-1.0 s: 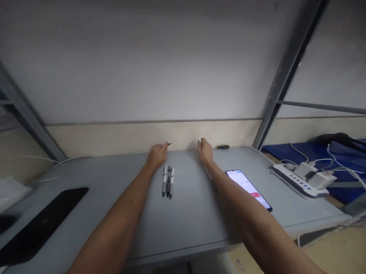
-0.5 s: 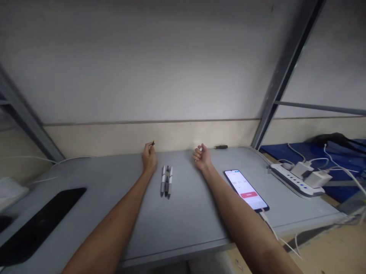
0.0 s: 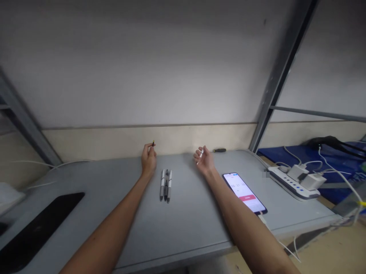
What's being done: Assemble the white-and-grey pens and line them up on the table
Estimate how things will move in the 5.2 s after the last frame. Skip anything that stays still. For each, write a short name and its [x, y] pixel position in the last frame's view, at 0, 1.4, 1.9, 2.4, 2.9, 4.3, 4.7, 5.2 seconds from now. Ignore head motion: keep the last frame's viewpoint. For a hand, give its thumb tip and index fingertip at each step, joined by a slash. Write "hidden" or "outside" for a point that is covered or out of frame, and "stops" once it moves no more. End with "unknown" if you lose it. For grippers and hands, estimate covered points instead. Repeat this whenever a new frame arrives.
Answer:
white pen barrel: [200, 155] [182, 173] [184, 175] [183, 176] [182, 175] [182, 168] [182, 166] [183, 170]
grey pen grip section: [153, 144] hidden [176, 174] [176, 177] [175, 176] [169, 170] [168, 169] [170, 171]
left hand: [153, 147]/[155, 145] [177, 175]/[178, 177] [177, 175]/[176, 180] [176, 176]/[176, 182] [175, 175]/[176, 178] [172, 171]/[173, 172] [171, 171]/[171, 171] [172, 172]/[173, 174]
right hand: [203, 145]/[201, 150] [184, 175]/[181, 172] [185, 175]/[182, 177] [179, 176]/[179, 179] [183, 172]/[185, 178] [185, 166]/[188, 168] [185, 167]/[188, 168] [186, 165]/[191, 175]

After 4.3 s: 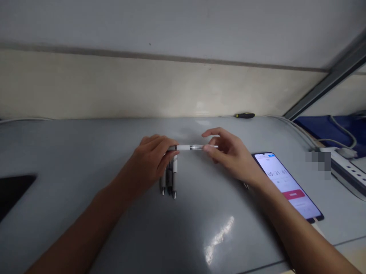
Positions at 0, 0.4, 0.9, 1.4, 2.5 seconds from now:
white pen barrel: [196, 147] [196, 145] [197, 150] [197, 151] [233, 135]
grey pen grip section: [172, 148] [170, 147] [174, 150] hidden [236, 170]
left hand: [176, 151]/[178, 151] [176, 151]/[176, 150] [178, 152]/[178, 154] [176, 151]/[176, 157] [179, 156]/[179, 161]
right hand: [203, 147]/[205, 147] [203, 148]/[205, 147] [204, 144]/[210, 160] [201, 147]/[205, 162] [233, 119]/[228, 115]

